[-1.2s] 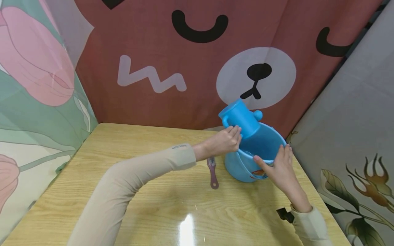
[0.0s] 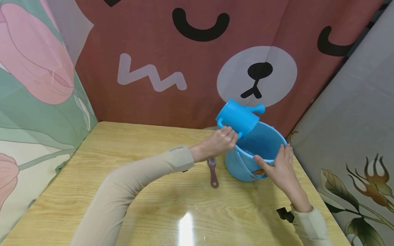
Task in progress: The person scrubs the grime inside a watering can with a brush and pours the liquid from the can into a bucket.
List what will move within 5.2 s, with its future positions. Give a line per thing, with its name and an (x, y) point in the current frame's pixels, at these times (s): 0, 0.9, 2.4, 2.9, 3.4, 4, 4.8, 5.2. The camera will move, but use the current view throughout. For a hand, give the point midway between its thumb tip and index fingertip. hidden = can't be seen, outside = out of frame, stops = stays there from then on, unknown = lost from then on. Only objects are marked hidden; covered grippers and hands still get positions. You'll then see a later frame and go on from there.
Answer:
small blue watering can: (238, 119) (232, 116) (218, 122) (206, 122) (193, 123) (180, 124) (163, 127) (157, 131)
left hand: (237, 136) (233, 132) (215, 127) (200, 125) (187, 126) (175, 127) (157, 133) (150, 136)

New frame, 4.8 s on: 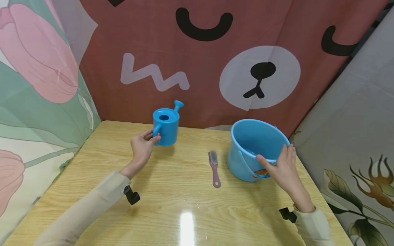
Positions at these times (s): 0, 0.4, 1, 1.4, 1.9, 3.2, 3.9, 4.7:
small blue watering can: (166, 126) (160, 131) (152, 136) (147, 141) (146, 144) (143, 148) stops
left hand: (159, 132) (153, 136) (144, 141) (139, 146) (137, 150) (136, 153) (131, 152) (120, 144)

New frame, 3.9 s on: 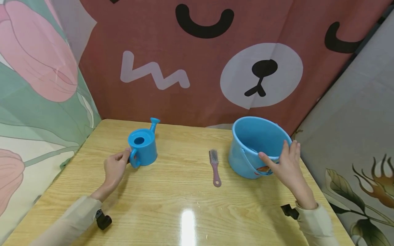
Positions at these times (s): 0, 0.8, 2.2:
left hand: (131, 151) (120, 143) (124, 130)
right hand: (276, 148) (263, 146) (226, 153)

